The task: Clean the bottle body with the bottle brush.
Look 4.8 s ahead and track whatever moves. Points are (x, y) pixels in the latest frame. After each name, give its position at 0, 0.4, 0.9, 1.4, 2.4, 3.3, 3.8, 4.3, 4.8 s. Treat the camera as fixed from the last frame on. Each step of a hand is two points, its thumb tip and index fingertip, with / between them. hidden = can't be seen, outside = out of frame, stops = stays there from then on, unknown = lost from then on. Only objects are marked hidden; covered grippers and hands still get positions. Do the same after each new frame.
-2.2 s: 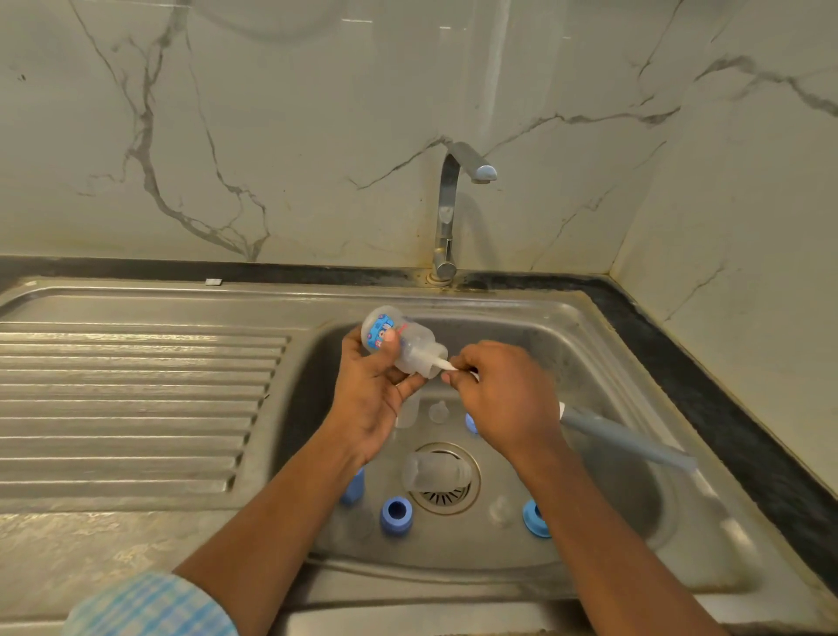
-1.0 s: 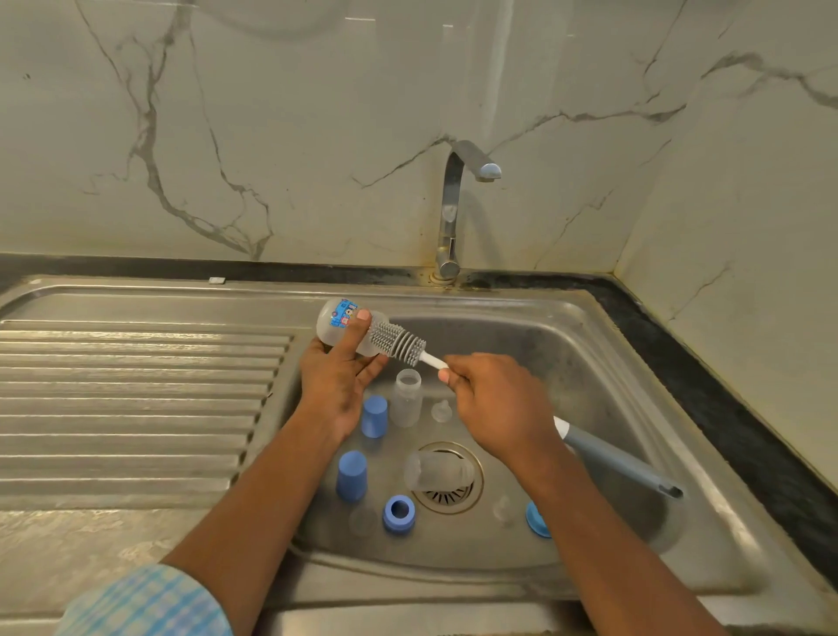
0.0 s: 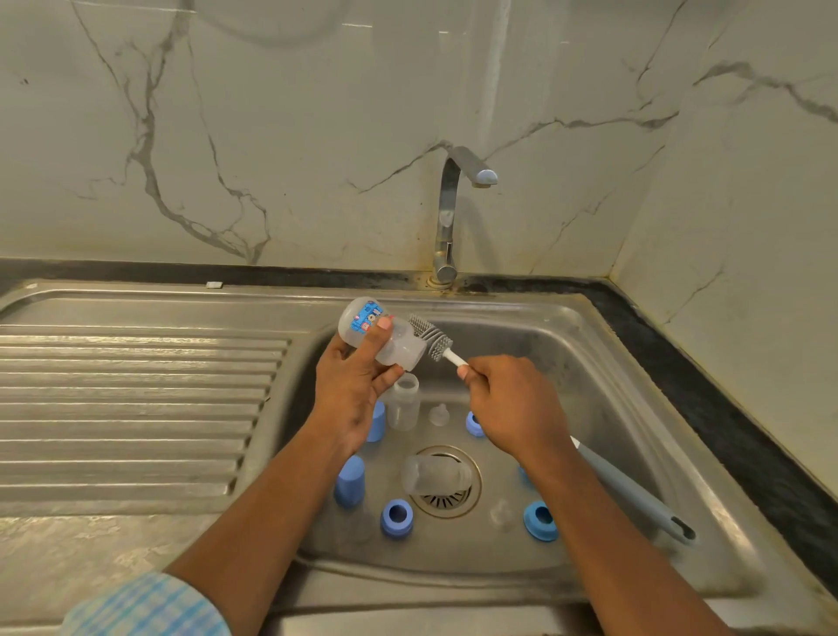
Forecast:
clear baby bottle with blue cartoon print: (381, 333) (356, 330) (388, 324) (366, 323) (368, 330) (365, 329) (355, 331) (379, 322) (366, 326)
gray and white bottle brush: (454, 358) (453, 352) (456, 359) (443, 360) (448, 353) (447, 362) (438, 366) (461, 353) (444, 359)
left hand: (387, 322)/(380, 321) (366, 321)/(349, 314) (375, 323)/(377, 320) (363, 320)/(372, 321) (371, 330)/(380, 327) (381, 326)/(380, 325) (375, 328)/(376, 323) (394, 322)/(387, 315) (378, 327)/(386, 321)
right hand: (465, 363)/(481, 398) (461, 361)/(477, 397) (466, 361)/(481, 397) (452, 367)/(471, 405) (457, 356)/(469, 395) (455, 368)/(477, 408) (448, 367)/(466, 405) (469, 360)/(485, 397) (453, 362)/(471, 403)

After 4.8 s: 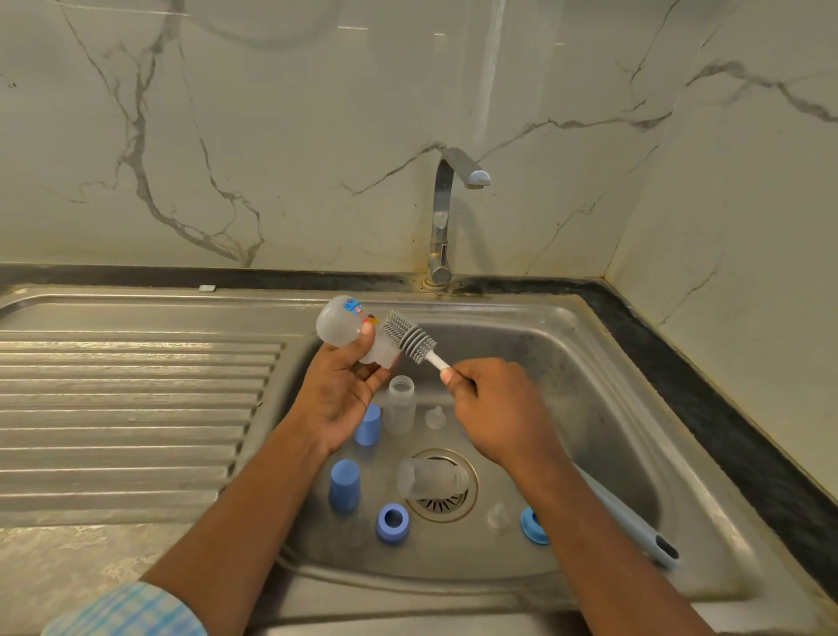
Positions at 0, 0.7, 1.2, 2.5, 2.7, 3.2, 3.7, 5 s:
clear baby bottle with blue cartoon print: (359, 329) (378, 333) (371, 336) (413, 326) (415, 330) (419, 341) (418, 345) (389, 328)
gray and white bottle brush: (437, 362) (453, 360) (465, 340) (429, 361) (467, 333) (473, 339) (466, 341) (426, 353)
left hand: (371, 330)/(379, 323) (380, 336)/(376, 318) (362, 338)/(348, 325) (414, 363)/(389, 333) (422, 358)/(392, 328) (420, 349)/(398, 342) (399, 335)/(405, 354) (359, 317)/(393, 335)
right hand: (447, 364)/(465, 406) (463, 364)/(479, 403) (473, 346)/(485, 387) (438, 365)/(449, 398) (474, 342)/(485, 380) (481, 345)/(496, 386) (471, 348)/(483, 387) (435, 360)/(450, 398)

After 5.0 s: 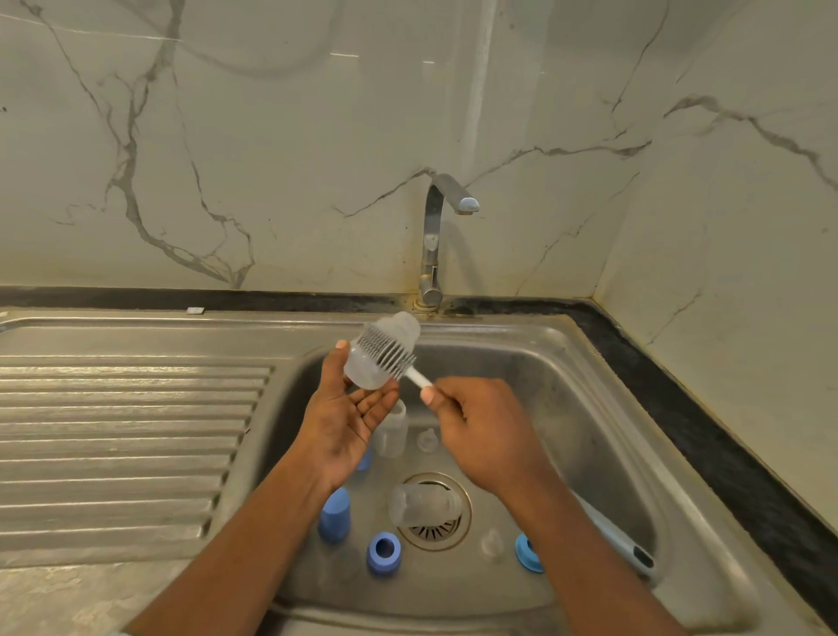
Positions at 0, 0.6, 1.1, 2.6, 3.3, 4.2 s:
clear baby bottle with blue cartoon print: (381, 351) (400, 352) (397, 345) (395, 364) (399, 370) (398, 383)
gray and white bottle brush: (418, 378) (440, 367) (434, 367) (449, 369) (459, 381) (440, 372)
left hand: (350, 341)/(385, 359) (364, 348)/(388, 356) (370, 346)/(392, 359) (364, 350)/(404, 377) (427, 394)/(380, 341) (416, 403)/(387, 352)
right hand: (427, 385)/(443, 424) (447, 375)/(470, 417) (445, 375)/(467, 417) (453, 376)/(479, 416) (464, 387)/(490, 427) (446, 380)/(467, 419)

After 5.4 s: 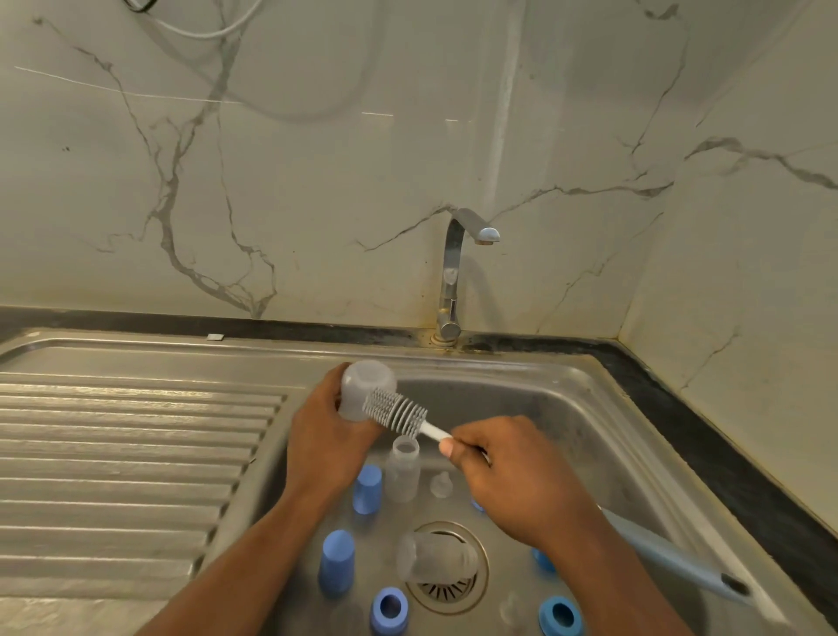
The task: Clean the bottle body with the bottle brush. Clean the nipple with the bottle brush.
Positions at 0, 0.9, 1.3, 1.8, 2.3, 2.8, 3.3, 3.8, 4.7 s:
clear baby bottle with blue cartoon print: (367, 391) (393, 409) (400, 412) (401, 408) (363, 399) (357, 468) (353, 494) (354, 505) (354, 511)
gray and white bottle brush: (435, 433) (458, 410) (468, 409) (471, 410) (480, 422) (479, 450) (476, 444) (475, 443) (506, 422)
left hand: (388, 412)/(371, 375) (420, 432)/(402, 390) (429, 433)/(404, 384) (430, 434)/(399, 383) (386, 407)/(348, 371) (356, 484)/(362, 438) (359, 513)/(352, 459) (357, 525)/(353, 472) (409, 453)/(404, 441)
right hand: (441, 436)/(472, 481) (465, 417)/(487, 460) (475, 415)/(498, 458) (479, 416)/(501, 460) (488, 429)/(515, 469) (490, 455)/(515, 492) (485, 450)/(505, 484) (483, 449)/(504, 483) (514, 430)/(518, 434)

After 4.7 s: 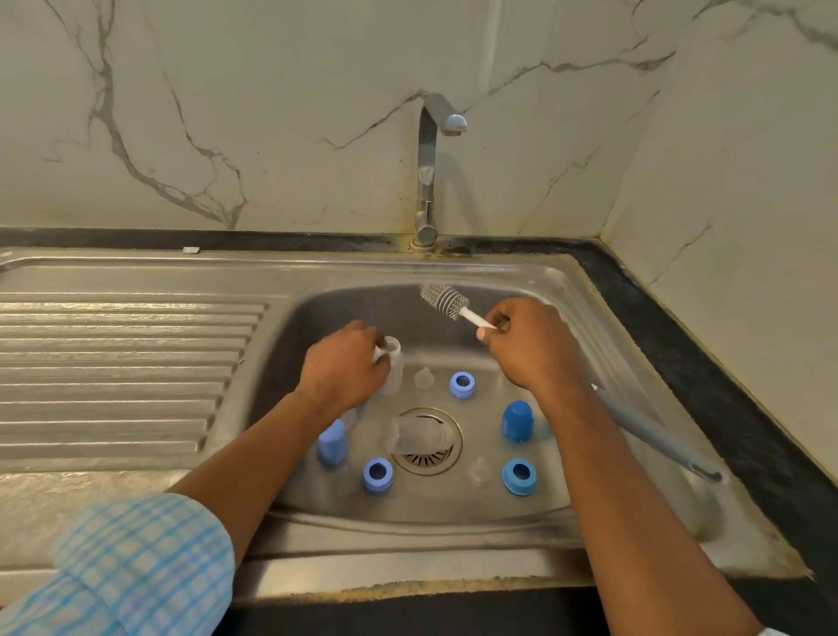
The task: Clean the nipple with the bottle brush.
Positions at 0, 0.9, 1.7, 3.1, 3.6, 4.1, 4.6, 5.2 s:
gray and white bottle brush: (475, 319) (491, 302) (431, 301) (423, 311) (420, 297) (413, 304) (418, 300) (423, 304)
clear silicone bottle nipple: (424, 379) (435, 346) (336, 294) (362, 282) (359, 290) (354, 297) (356, 290) (308, 302)
left hand: (388, 351)/(384, 341) (425, 337)/(427, 342) (324, 291)/(333, 286) (366, 301)/(369, 265) (365, 295)/(373, 284) (360, 292)/(367, 280) (364, 291)/(371, 279) (300, 289)/(308, 296)
right hand: (482, 326)/(485, 329) (501, 312)/(491, 310) (436, 299)/(437, 302) (423, 306)/(422, 332) (424, 294)/(420, 289) (414, 300)/(420, 305) (415, 297)/(420, 306) (423, 296)/(433, 318)

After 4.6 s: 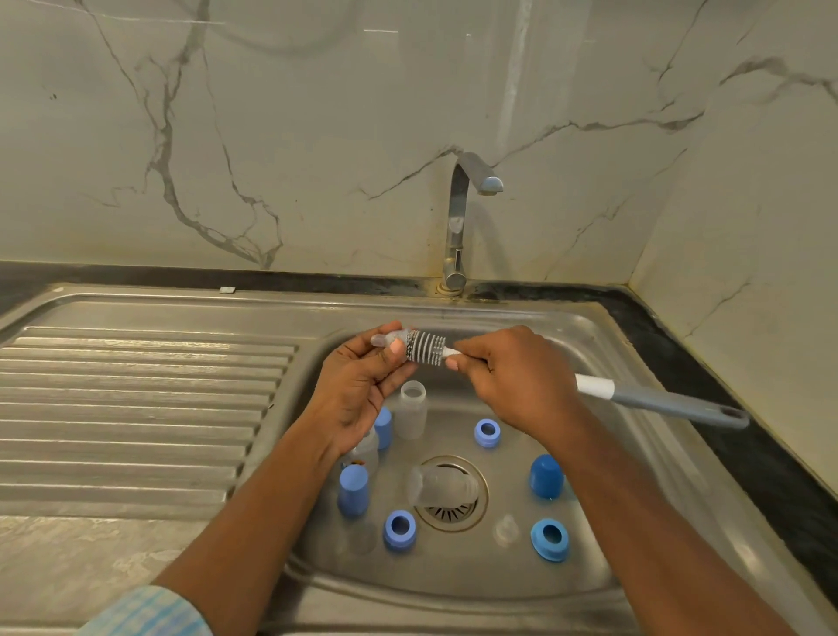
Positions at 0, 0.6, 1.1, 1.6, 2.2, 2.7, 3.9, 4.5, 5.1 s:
gray and white bottle brush: (450, 353) (455, 357) (465, 347) (456, 348) (442, 360) (455, 339) (476, 329) (466, 346) (435, 358)
clear silicone bottle nipple: (390, 342) (340, 348) (377, 357) (407, 344) (407, 341) (409, 340) (419, 338) (403, 350) (389, 349)
left hand: (398, 343)/(404, 329) (332, 335)/(339, 341) (397, 363)/(383, 354) (398, 348)/(406, 337) (400, 354)/(380, 338) (412, 354)/(382, 339) (406, 349)/(397, 343) (392, 342)/(399, 335) (391, 356)/(389, 339)
right hand: (448, 350)/(452, 357) (456, 349)/(466, 371) (465, 344)/(467, 358) (456, 347)/(470, 372) (443, 356)/(454, 382) (454, 338)/(463, 365) (479, 328)/(483, 347) (465, 346)/(474, 369) (434, 357)/(442, 377)

